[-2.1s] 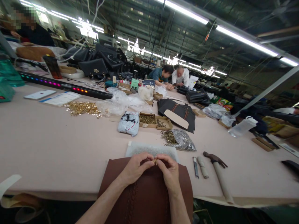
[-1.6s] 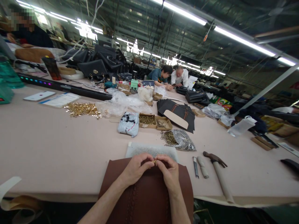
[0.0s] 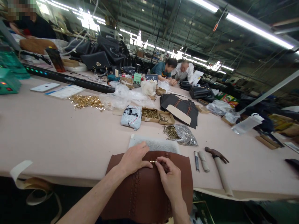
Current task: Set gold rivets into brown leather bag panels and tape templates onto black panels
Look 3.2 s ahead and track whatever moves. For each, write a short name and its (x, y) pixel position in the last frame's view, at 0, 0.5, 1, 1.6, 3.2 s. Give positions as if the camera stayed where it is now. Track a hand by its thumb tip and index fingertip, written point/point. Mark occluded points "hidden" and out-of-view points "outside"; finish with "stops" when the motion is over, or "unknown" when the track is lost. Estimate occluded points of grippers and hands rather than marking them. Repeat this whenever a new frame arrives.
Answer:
brown leather panel with black backing: (149, 187) (149, 187) (149, 187) (149, 188) (115, 161)
gold dragonfly ornament: (153, 162) (153, 162) (152, 162) (152, 160) (112, 138)
left hand: (153, 167)/(146, 157) (153, 167)/(146, 157) (153, 167)/(146, 157) (153, 166)/(147, 157) (111, 139)/(111, 133)
right hand: (158, 162)/(157, 160) (158, 164)/(156, 161) (157, 162)/(155, 161) (157, 158)/(155, 161) (113, 135)/(118, 126)

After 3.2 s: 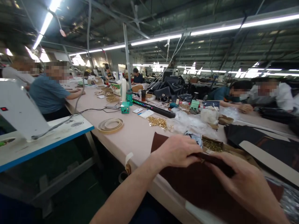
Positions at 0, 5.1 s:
brown leather panel with black backing: (206, 180) (168, 160)
left hand: (201, 161)/(199, 155) (153, 170)/(155, 170)
right hand: (206, 158)/(205, 152) (163, 169)/(162, 171)

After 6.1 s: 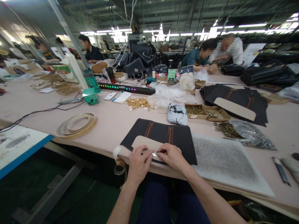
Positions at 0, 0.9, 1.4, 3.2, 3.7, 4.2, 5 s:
gray wrapped pressing rod: (292, 167) (292, 167) (292, 167) outside outside (252, 163) (153, 153)
right hand: (159, 154)/(157, 155) (156, 154)/(157, 154) (159, 153)/(158, 154) outside (298, 164)/(298, 161) unknown

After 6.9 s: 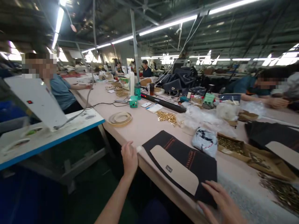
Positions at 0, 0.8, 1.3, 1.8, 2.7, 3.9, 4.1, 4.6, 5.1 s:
brown leather panel with black backing: hidden (181, 164) (176, 158) (176, 158) (176, 158) (175, 156) (175, 156) (178, 156) (180, 161)
roll of cream tape with loose backing strip: hidden (133, 173) hidden hidden (138, 179) (132, 167) stops
small piece of cream tape: hidden hidden (163, 176) (166, 177) (186, 168) (169, 168) (168, 167) (170, 168) (170, 170)
left hand: (137, 149)/(137, 143) (141, 153)/(140, 155) (161, 179)/(167, 173) (164, 179)/(170, 181) (138, 144)/(138, 145) (160, 168)/(162, 160) (160, 168)/(163, 163) (160, 168)/(164, 163) (159, 167)/(162, 158)

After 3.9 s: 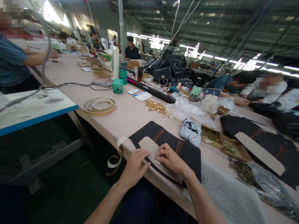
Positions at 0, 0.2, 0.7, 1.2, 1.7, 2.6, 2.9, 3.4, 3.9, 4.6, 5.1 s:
brown leather panel with black backing: (167, 151) (167, 150) (170, 150) (172, 155) (181, 155) (161, 177) (158, 175) stops
gold dragonfly ornament: hidden hidden hidden hidden (170, 144) (166, 150) stops
left hand: (149, 163)/(152, 155) (149, 162)/(153, 157) (150, 162)/(153, 157) (148, 162)/(152, 152) (137, 128)/(132, 116) (144, 143)/(145, 136) (161, 147)/(164, 147) (162, 145)/(163, 147) (162, 145)/(163, 148) (157, 146)/(164, 144) (157, 147)/(162, 148)
right hand: (157, 159)/(157, 161) (156, 161)/(156, 157) (155, 152)/(157, 152) (167, 184)/(165, 164) (195, 159)/(192, 164) (175, 154)/(174, 149) (169, 153)/(167, 151) (168, 151)/(167, 151) (168, 151)/(167, 151) (170, 152)/(169, 148) (165, 154)/(169, 146)

